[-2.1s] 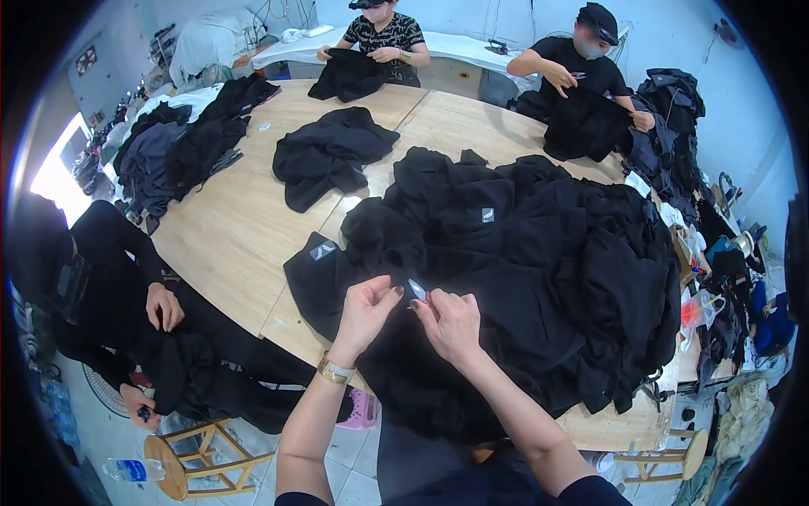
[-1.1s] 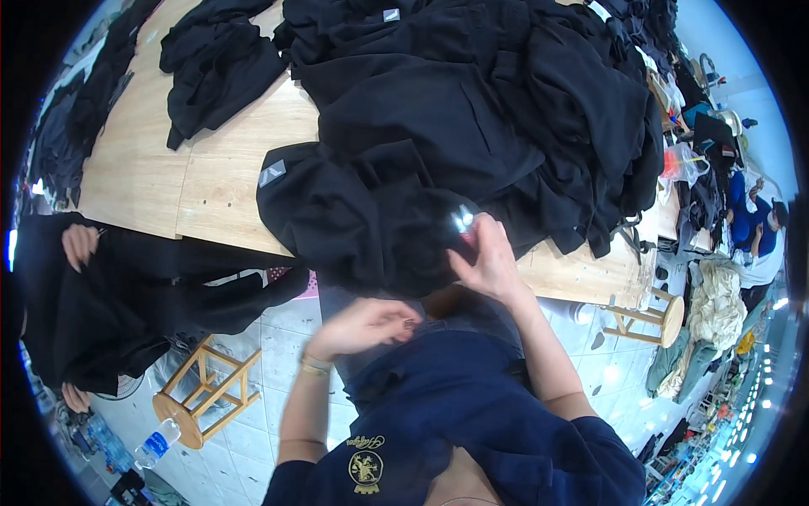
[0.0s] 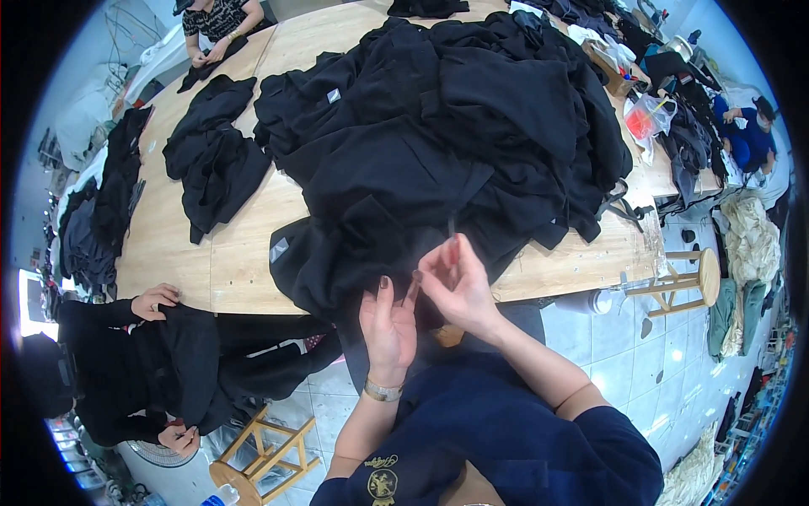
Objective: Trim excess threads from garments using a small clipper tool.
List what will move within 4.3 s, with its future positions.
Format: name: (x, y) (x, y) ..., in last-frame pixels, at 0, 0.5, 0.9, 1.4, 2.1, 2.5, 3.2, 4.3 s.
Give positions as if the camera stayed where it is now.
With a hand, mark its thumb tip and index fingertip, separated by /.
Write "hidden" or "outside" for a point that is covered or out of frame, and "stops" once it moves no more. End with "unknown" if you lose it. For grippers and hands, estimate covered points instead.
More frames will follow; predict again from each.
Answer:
red-handled thread clipper: (453, 243) (420, 280) (417, 278) (440, 250) (429, 302) (447, 267) (435, 268) (406, 282)
black garment piece with white label: (351, 263) (350, 261) (350, 260) (352, 265) (352, 279) (354, 278) (351, 281) (346, 272)
left hand: (380, 282)/(385, 269) (367, 279)/(378, 266) (368, 278)/(380, 268) (377, 290)/(378, 276) (377, 310)/(390, 297) (336, 291)/(358, 275) (366, 293)/(366, 286) (371, 296)/(355, 273)
right hand: (418, 274)/(437, 263) (420, 293)/(438, 285) (421, 288)/(437, 283) (418, 269)/(443, 256) (419, 312)/(426, 296) (421, 291)/(442, 280) (414, 292)/(425, 275) (403, 292)/(426, 285)

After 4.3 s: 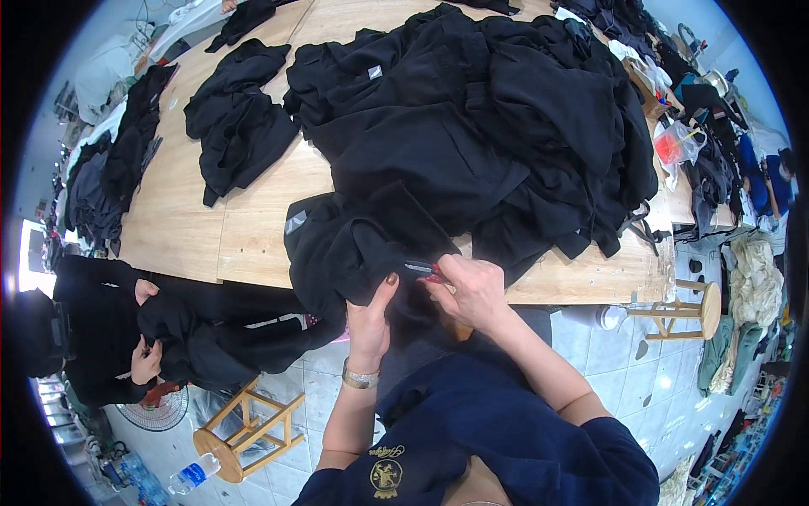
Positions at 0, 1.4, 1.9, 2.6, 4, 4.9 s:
red-handled thread clipper: (429, 271) (465, 253) (522, 246) (516, 229) (482, 225) (432, 262)
left hand: (391, 281)/(377, 256) (387, 257)/(402, 253) (375, 255)/(390, 243) (382, 254)/(390, 240) (399, 254)/(393, 235) (385, 256)/(385, 239)
right hand: (425, 281)/(449, 277) (431, 269)/(448, 258) (466, 258)/(491, 262) (468, 254)/(491, 252) (448, 255)/(465, 242) (431, 272)/(453, 269)

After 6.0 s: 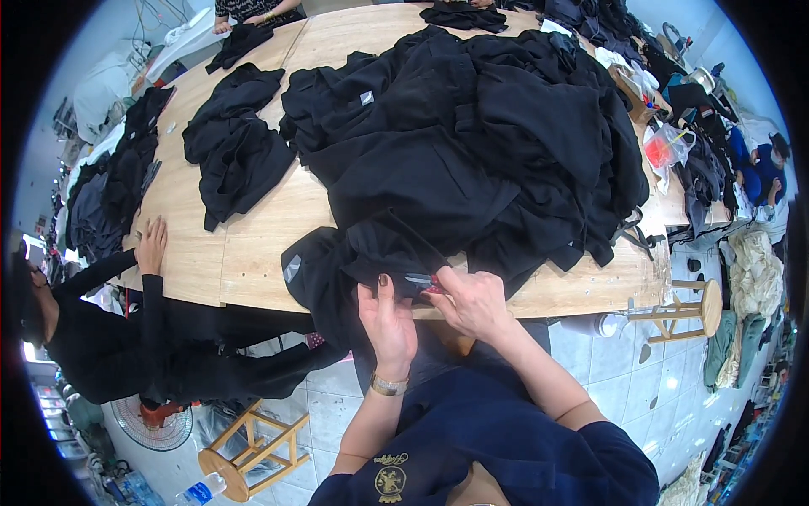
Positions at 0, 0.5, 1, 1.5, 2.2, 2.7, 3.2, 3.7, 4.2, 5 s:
red-handled thread clipper: (427, 281) (428, 281) (430, 273) (435, 283) (432, 285) (434, 330) (425, 290) stops
left hand: (382, 280)/(379, 261) (384, 281)/(381, 262) (398, 285)/(388, 264) (385, 285)/(390, 266) (383, 282)/(389, 264) (378, 272)/(383, 260) (393, 280)/(389, 273) (374, 276)/(380, 273) (378, 277)/(385, 271) (381, 279)/(385, 274)
right hand: (429, 294)/(446, 288) (427, 294)/(443, 287) (421, 279)/(431, 277) (418, 295)/(432, 297) (420, 294)/(432, 291) (423, 323)/(429, 321) (419, 299)/(423, 296) (424, 301)/(437, 293) stops

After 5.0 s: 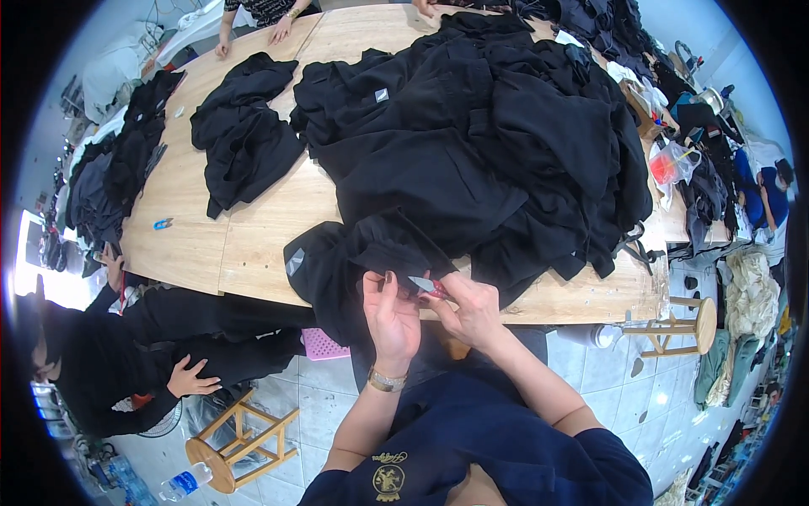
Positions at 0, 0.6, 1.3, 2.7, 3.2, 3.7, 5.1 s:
red-handled thread clipper: (431, 286) (433, 283) (439, 268) (440, 272) (438, 267) (451, 275) (431, 290)
left hand: (386, 276)/(391, 272) (391, 277)/(390, 274) (385, 277)/(387, 269) (379, 278)/(393, 263) (394, 281)/(402, 278) (407, 274)/(413, 272) (387, 274)/(394, 275)
right hand: (425, 299)/(445, 296) (429, 296)/(447, 292) (435, 275)/(437, 260) (429, 285)/(449, 279) (424, 279)/(428, 285) (434, 286)/(440, 280) (424, 303)/(445, 297)

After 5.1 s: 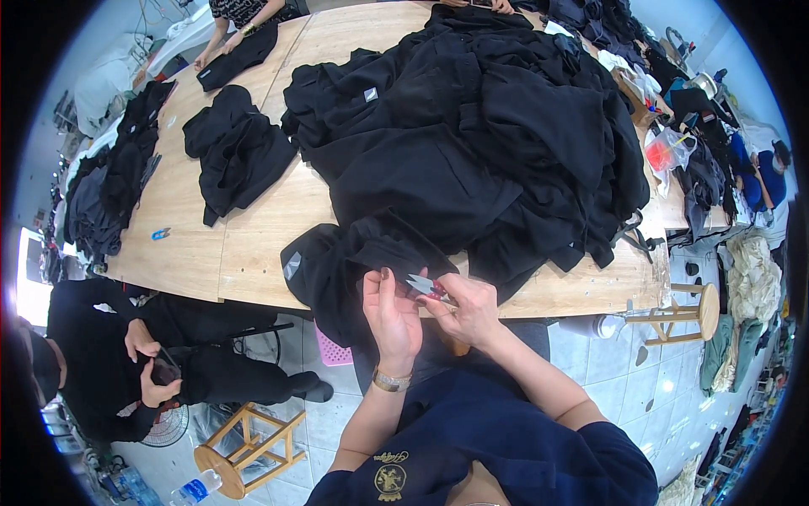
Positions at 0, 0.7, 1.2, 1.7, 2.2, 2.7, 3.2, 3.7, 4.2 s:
red-handled thread clipper: (429, 287) (434, 283) (429, 283) (439, 255) (447, 264) (441, 250) (457, 256) (469, 239) (438, 279)
black garment piece with white label: (358, 266) (356, 266) (356, 266) (358, 265) (359, 267) (360, 268) (377, 261) (394, 282) (382, 285)
left hand: (383, 274)/(390, 275) (383, 270)/(389, 276) (387, 276)/(393, 277) (394, 277)/(398, 273) (403, 274)/(408, 265) (397, 264)/(396, 248) (390, 263)/(374, 240) (357, 256)/(383, 250) (389, 264)/(395, 250)
right hand: (421, 301)/(443, 294) (429, 295)/(442, 289) (423, 295)/(439, 290) (420, 267)/(432, 260) (435, 271)/(436, 251) (427, 270)/(422, 261) (429, 264)/(439, 247) (459, 250)/(460, 252) (423, 267)/(423, 254)

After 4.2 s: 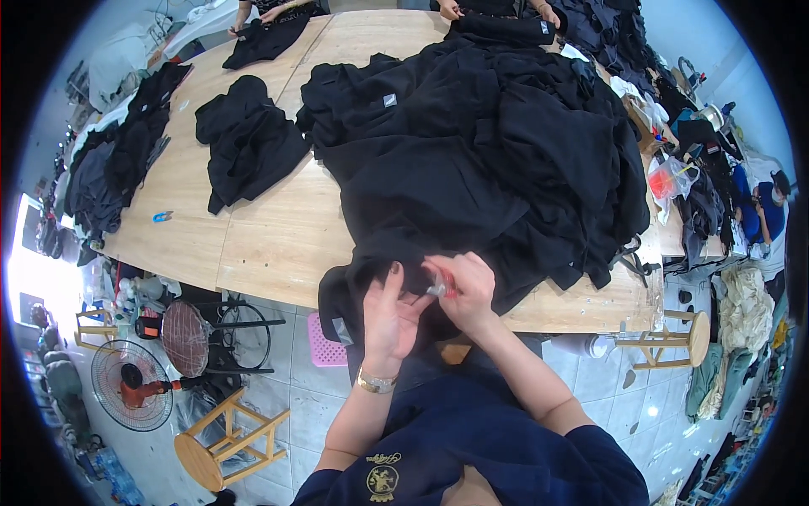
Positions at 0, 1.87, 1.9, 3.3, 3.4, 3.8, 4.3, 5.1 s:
red-handled thread clipper: (441, 287) (448, 278) (447, 278) (434, 329) (443, 294) (443, 275) (444, 273) (439, 301)
right hand: (428, 274)/(429, 261) (434, 290)/(457, 286) (434, 287)/(458, 284) (422, 339)/(438, 318) (429, 313)/(450, 297) (437, 287)/(458, 280) (434, 285)/(457, 278) (425, 317)/(442, 301)

